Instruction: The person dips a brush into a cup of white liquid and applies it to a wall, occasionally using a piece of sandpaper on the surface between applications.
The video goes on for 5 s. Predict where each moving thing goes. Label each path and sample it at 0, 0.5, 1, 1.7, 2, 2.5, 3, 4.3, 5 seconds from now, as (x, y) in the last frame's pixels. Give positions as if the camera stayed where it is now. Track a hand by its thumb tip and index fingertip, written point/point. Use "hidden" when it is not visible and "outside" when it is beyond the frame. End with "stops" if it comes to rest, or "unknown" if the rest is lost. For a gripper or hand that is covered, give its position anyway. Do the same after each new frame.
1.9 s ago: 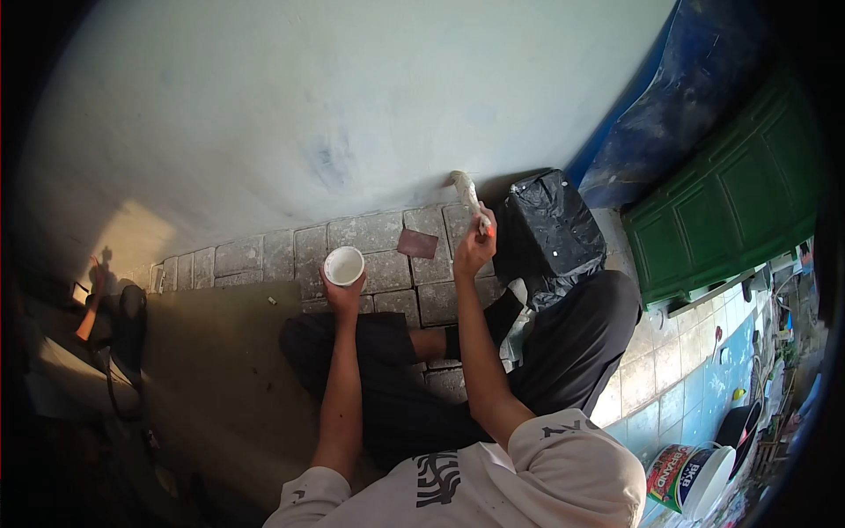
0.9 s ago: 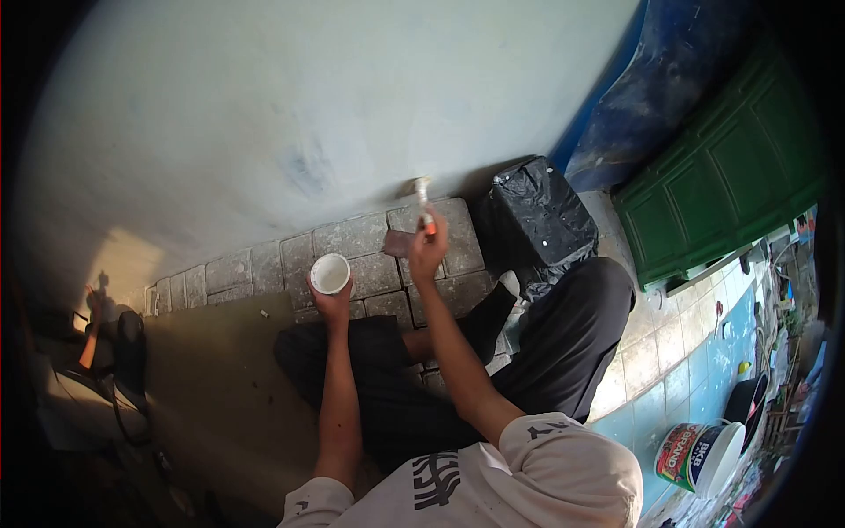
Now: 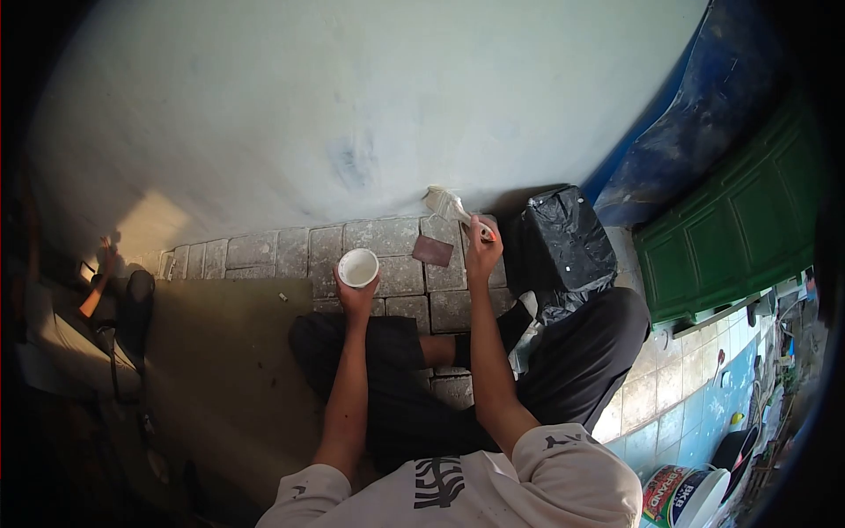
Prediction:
paintbrush with orange-tipped handle: (457, 211) (521, 180) (488, 229) (464, 224) (470, 230) (463, 229) (438, 232) (363, 136) (377, 219)
right hand: (473, 221)/(472, 222) (517, 210)/(513, 202) (480, 248)/(486, 238) (460, 252)/(467, 237) (459, 249)/(463, 241) (464, 251)/(469, 239) (440, 257)/(444, 245) (371, 148)/(371, 128) (388, 251)/(375, 233)

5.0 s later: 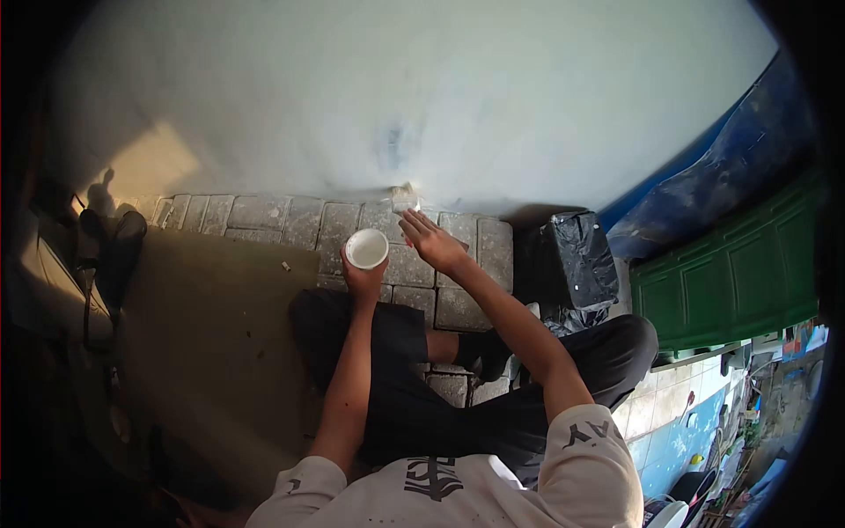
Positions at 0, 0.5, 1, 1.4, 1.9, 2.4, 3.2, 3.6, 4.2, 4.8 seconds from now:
paintbrush with orange-tipped handle: (407, 205) (396, 179) (401, 117) (398, 145) (397, 191) (397, 161) (396, 175) (395, 106) (393, 114) (402, 111)
right hand: (412, 239)/(403, 218) (405, 221)/(394, 203) (402, 172)/(396, 146) (401, 168)/(392, 148) (396, 222)/(388, 206) (402, 209)/(396, 187) (393, 212)/(388, 188) (404, 172)/(394, 147) (400, 175)/(396, 150) (406, 165)/(402, 136)

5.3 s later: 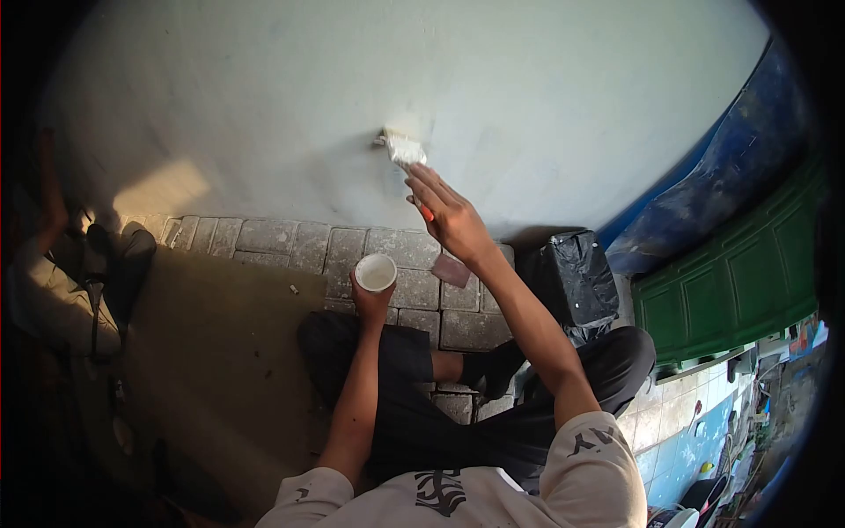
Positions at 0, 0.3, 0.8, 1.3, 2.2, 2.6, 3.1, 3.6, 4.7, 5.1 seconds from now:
paintbrush with orange-tipped handle: (408, 157) (398, 206) (384, 265) (386, 268) (396, 250) (411, 224) (403, 214) (403, 202) (405, 148) (411, 178)
right hand: (415, 203)/(410, 178) (406, 235)/(403, 214) (382, 261)/(384, 258) (383, 264)/(386, 262) (395, 240)/(400, 239) (426, 204)/(424, 208) (405, 238)/(397, 221) (412, 246)/(406, 229) (408, 215)/(401, 190) (415, 221)/(409, 193)

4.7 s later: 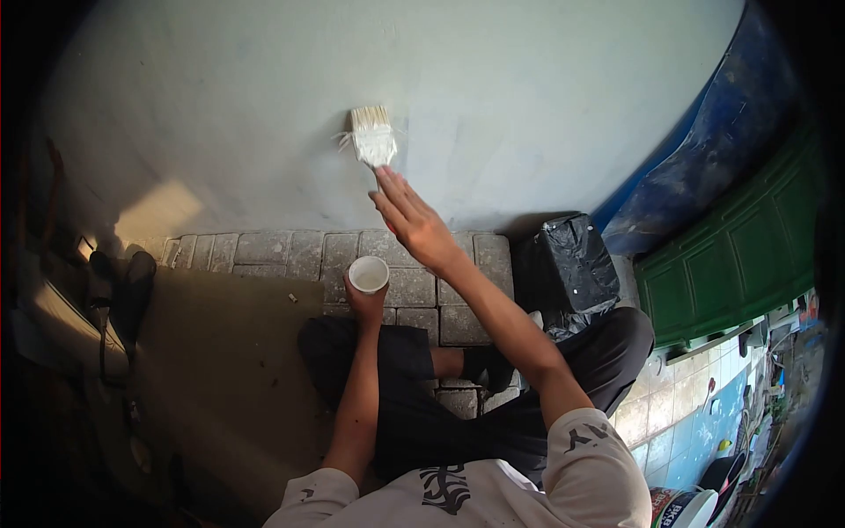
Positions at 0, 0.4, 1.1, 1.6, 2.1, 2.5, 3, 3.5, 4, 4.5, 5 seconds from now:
paintbrush with orange-tipped handle: (378, 149) (389, 178) (392, 164) (399, 125) (393, 190) (401, 181) (378, 139) (387, 212) (387, 235) (370, 154) (416, 212)
right hand: (388, 215)/(377, 192) (397, 220)/(388, 193) (398, 219)/(391, 197) (403, 183)/(397, 156) (394, 233)/(388, 210) (405, 237)/(394, 217) (384, 202)/(377, 171) (397, 242)/(384, 225) (392, 259)/(381, 244) (382, 211)/(370, 193) (422, 224)/(417, 214)

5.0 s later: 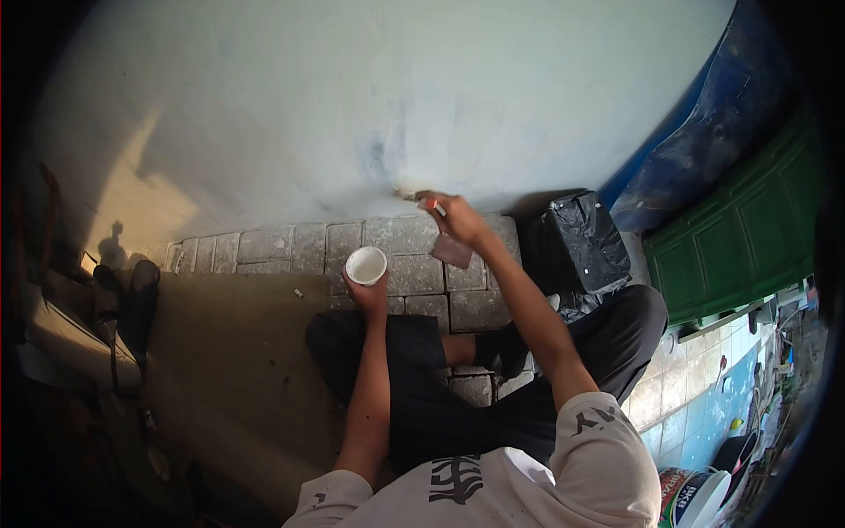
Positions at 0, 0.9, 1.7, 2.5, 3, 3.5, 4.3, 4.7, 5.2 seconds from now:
paintbrush with orange-tipped handle: (419, 198) (416, 217) (386, 245) (372, 260) (371, 266) (377, 270) (383, 246) (411, 214) (395, 248)
left hand: (385, 266)/(352, 260) (385, 267)/(350, 261) (392, 268)/(362, 258) (396, 268)/(366, 257) (378, 261)/(369, 257) (397, 267)/(374, 257) stops
right hand: (425, 209)/(419, 200) (429, 226)/(428, 216) (391, 235)/(395, 230) (369, 259)/(371, 253) (365, 267)/(366, 259) (370, 276)/(369, 270) (391, 238)/(392, 229) (444, 192)/(437, 192) (401, 232)/(403, 229)

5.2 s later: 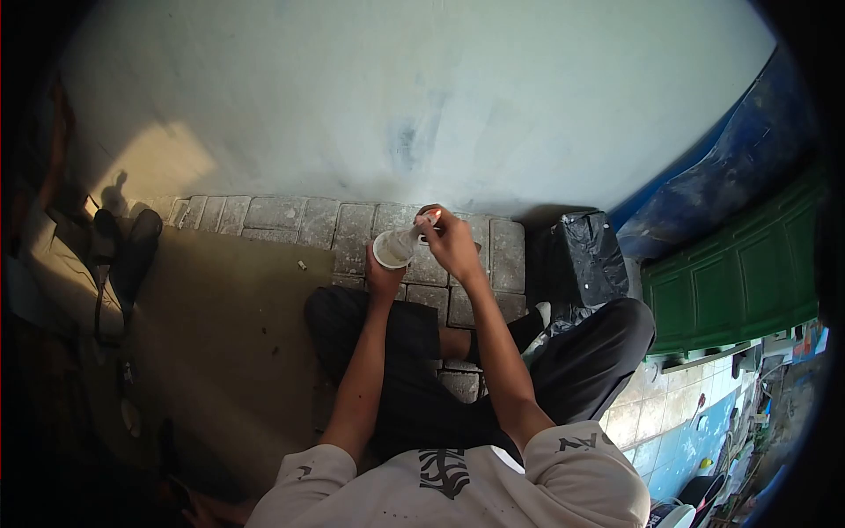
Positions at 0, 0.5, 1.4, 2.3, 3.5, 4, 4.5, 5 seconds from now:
white plastic cup: (392, 251) (395, 252) (400, 260) (469, 262) (471, 251) (446, 228) (423, 201) (354, 180)
paintbrush with orange-tipped handle: (413, 232) (403, 239) (419, 227) (503, 251) (537, 210) (510, 186) (435, 29) outside
left hand: (410, 257)/(385, 239) (412, 258)/(389, 236) (424, 267)/(385, 235) (485, 279)/(464, 231) (492, 265)/(462, 219) (471, 243)/(434, 204) (451, 215)/(414, 179) (384, 189)/(346, 161)
right hand: (421, 218)/(423, 216) (401, 236)/(402, 230) (416, 230)/(409, 217) (527, 272)/(511, 254) (560, 184)/(555, 184) (540, 167)/(538, 161) outside outside

